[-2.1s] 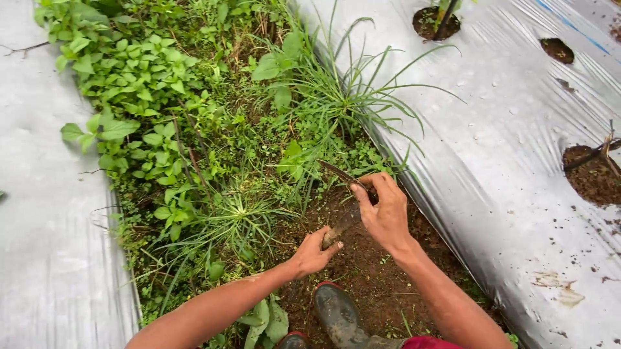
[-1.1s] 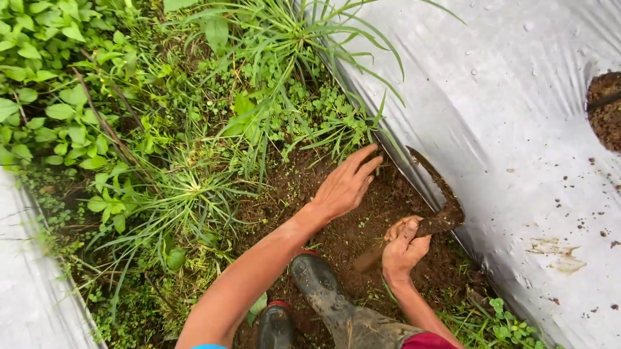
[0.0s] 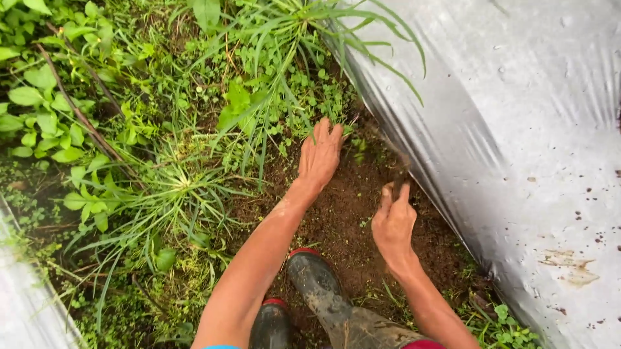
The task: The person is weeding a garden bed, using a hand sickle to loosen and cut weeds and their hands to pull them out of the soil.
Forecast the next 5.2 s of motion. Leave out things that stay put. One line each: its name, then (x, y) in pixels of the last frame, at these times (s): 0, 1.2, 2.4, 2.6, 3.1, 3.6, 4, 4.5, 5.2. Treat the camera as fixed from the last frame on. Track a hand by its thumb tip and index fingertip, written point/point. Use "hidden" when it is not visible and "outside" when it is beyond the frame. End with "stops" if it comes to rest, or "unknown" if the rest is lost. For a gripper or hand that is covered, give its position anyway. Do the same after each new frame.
hand sickle with wooden handle: (397, 187) (385, 164) (365, 151) (377, 159) (362, 163) stops
handful of small weeds: (332, 121) (343, 121) (330, 130) (333, 135) (329, 141) stops
left hand: (334, 134)/(335, 138) (331, 145)/(340, 99) (314, 146)/(322, 132) (311, 152)/(322, 141) (312, 157)/(320, 145) stops
right hand: (386, 194)/(392, 185) (377, 166)/(373, 164) (355, 158)/(363, 143) (369, 166)/(364, 159) (357, 174)/(360, 164) stops

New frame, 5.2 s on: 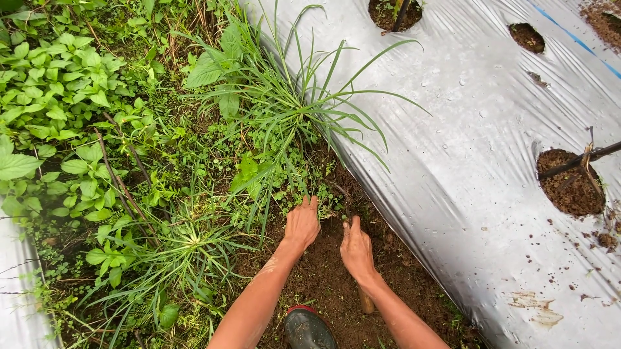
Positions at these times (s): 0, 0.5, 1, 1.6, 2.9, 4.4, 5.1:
hand sickle with wooden handle: (350, 223) (351, 223) (351, 224) (350, 225) (356, 233) (378, 236) (379, 216)
handful of small weeds: (322, 205) (322, 204) (322, 206) (320, 217) (330, 226) (333, 220) (275, 218)
left hand: (309, 220)/(314, 206) (310, 220)/(314, 205) (308, 222)/(313, 208) (305, 231)/(312, 219) (325, 241)/(324, 216) (321, 225)/(328, 210) (257, 226)/(271, 201)
right hand: (344, 230)/(349, 223) (345, 231)/(348, 223) (343, 230)/(348, 223) (343, 230)/(349, 222) (350, 240)/(360, 223) (370, 232)/(365, 234) (368, 214)/(363, 222)

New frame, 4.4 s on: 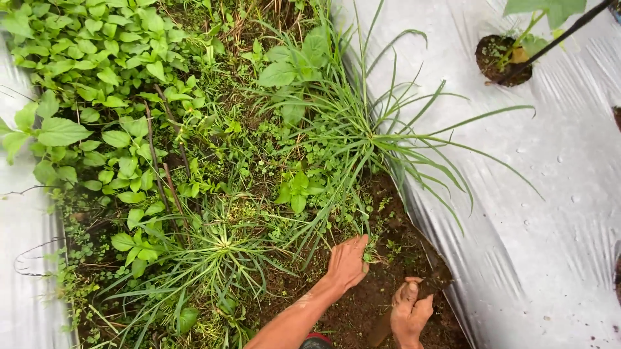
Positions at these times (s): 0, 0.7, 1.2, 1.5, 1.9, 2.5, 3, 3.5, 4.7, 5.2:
hand sickle with wooden handle: (419, 288) (436, 275) (383, 250) (404, 274) (408, 266) (406, 264) (407, 268) (409, 268) (369, 232) (367, 231)
handful of small weeds: (370, 254) (319, 246) (265, 253) (245, 238) (246, 234) (241, 235) (239, 237) (240, 238) (254, 252) (251, 257)
left hand: (356, 257)/(366, 243) (301, 251)/(318, 227) (248, 265)/(255, 241) (231, 256)/(237, 228) (233, 253)/(238, 221) (227, 254)/(232, 222) (228, 255)/(231, 222) (227, 257)/(230, 226) (241, 266)/(251, 242) (238, 273)/(250, 249)
right hand: (413, 282)/(404, 280) (425, 271)/(416, 276) (381, 267)/(377, 256) (402, 285)/(392, 262) (409, 278)/(397, 255) (401, 275)/(395, 255) (396, 280)/(397, 262) (405, 281)/(399, 261) (371, 251)/(370, 230) (367, 243)/(368, 223)

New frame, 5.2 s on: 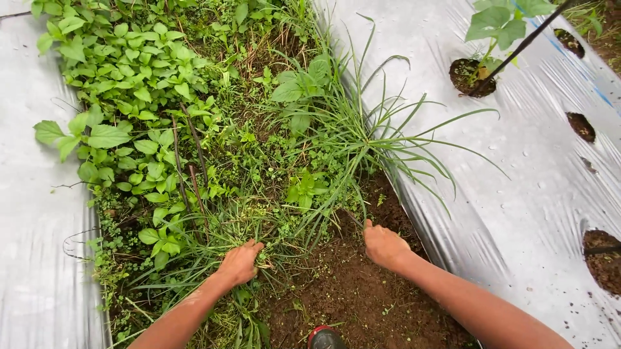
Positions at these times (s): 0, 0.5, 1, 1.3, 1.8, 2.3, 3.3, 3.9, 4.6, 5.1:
hand sickle with wooden handle: (369, 232) (367, 231) (365, 228) (364, 230) (408, 223) (422, 225) (416, 226) (417, 239) (413, 233) (402, 248)
handful of small weeds: (264, 256) (262, 260) (264, 255) (266, 246) (293, 251) (265, 238) (271, 223) (313, 220) (316, 208) (342, 226)
left hand: (252, 271)/(262, 249) (238, 271)/(260, 251) (251, 264)/(261, 244) (247, 252)/(263, 235) (266, 259)/(285, 238) (247, 250)/(260, 224) (252, 242)/(260, 215) (290, 238)/(306, 214) (301, 228)/(305, 200) (329, 238)/(345, 210)
right hand: (369, 242)/(369, 225) (377, 243)/(367, 222) (364, 239)/(366, 220) (369, 244)/(368, 227) (402, 237)/(403, 232) (414, 235)/(418, 232) (411, 233)/(410, 233) (411, 244)/(409, 241) (409, 239)/(404, 235) (392, 256)/(394, 257)

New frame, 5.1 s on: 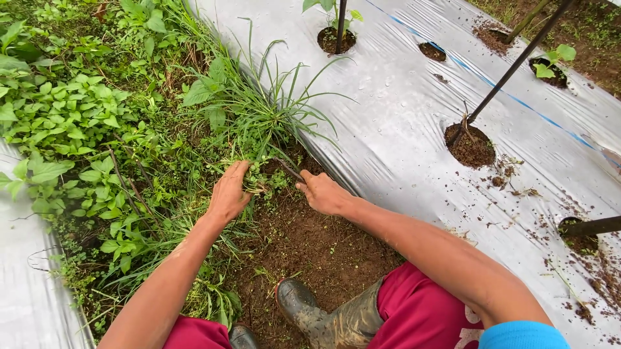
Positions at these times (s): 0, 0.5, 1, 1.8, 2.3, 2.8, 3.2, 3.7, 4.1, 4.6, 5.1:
hand sickle with wooden handle: (306, 182) (301, 186) (297, 186) (303, 188) (317, 183) (315, 197) (297, 230) (298, 220) (297, 211) (287, 222) (287, 224)
handful of small weeds: (253, 179) (252, 178) (250, 179) (233, 177) (222, 206) (214, 213) (226, 216) (245, 231) (247, 234) (241, 231) (239, 230)
left hand: (245, 192)/(251, 166) (248, 186)/(251, 171) (242, 187)/(245, 172) (228, 191)/(229, 173) (201, 225)/(212, 203) (195, 234)/(202, 211) (203, 236)/(215, 214) (221, 243)/(236, 223) (225, 248)/(234, 227) (216, 241)/(230, 222) (213, 240)/(228, 222)
right hand: (298, 190)/(303, 192) (295, 191)/(297, 195) (291, 192)/(294, 196) (283, 186)/(291, 177) (303, 171)/(301, 172) (305, 184)/(303, 196) (304, 219)/(297, 223) (306, 209)/(299, 212) (303, 200)/(296, 202) (294, 214)/(290, 214) (288, 217)/(287, 217)

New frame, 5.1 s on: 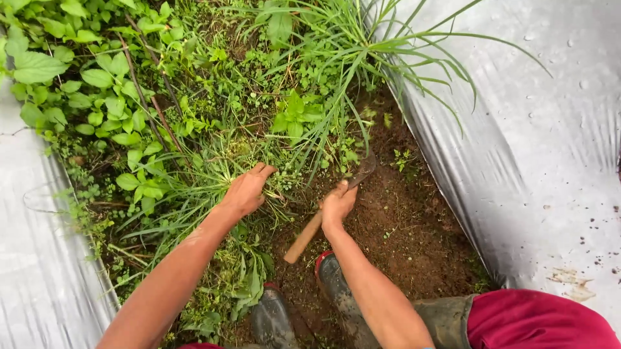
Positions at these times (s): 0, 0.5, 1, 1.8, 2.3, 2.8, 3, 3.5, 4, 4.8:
hand sickle with wooden handle: (342, 192) (343, 207) (331, 218) (350, 265) (352, 266) (353, 256) (350, 250) (347, 248) (353, 259) (360, 260)
handful of small weeds: (279, 181) (276, 188) (281, 182) (260, 178) (228, 183) (245, 197) (245, 197) (245, 197) (245, 197) hidden
spiky grass tuft: (230, 181) (230, 181) (230, 181) (226, 188) (219, 194) (240, 200) (240, 200) (240, 200) (240, 200) (247, 255)
long brown stick: (144, 102) (144, 102) (144, 102) (144, 102) (144, 102) hidden hidden hidden (216, 168) (280, 227)
thin dark stick: (159, 66) (159, 66) (159, 66) (159, 66) (159, 66) (159, 66) (168, 69) (192, 76) (221, 85) (307, 172)
leafy weed clump with soily roots: hidden hidden hidden (169, 140) (133, 136) (172, 112) (209, 103) (223, 122) (217, 150) (278, 222)
left hand: (254, 195)/(273, 174) (250, 203)/(267, 182) (257, 199)/(273, 180) (277, 226)/(295, 209) (169, 172)/(174, 183) (185, 147)/(153, 133) (212, 125)/(172, 127) (231, 147)/(195, 135) (216, 193)/(185, 169) (277, 221)/(265, 160)
right hand: (346, 185)/(343, 183) (348, 199)/(344, 197) (334, 206)/(329, 204) (347, 255)/(346, 262) (346, 260)/(348, 259) (349, 248)/(346, 251) (348, 243)/(343, 249) (345, 240)/(341, 246) (353, 246)/(349, 254) (361, 247)/(359, 253)

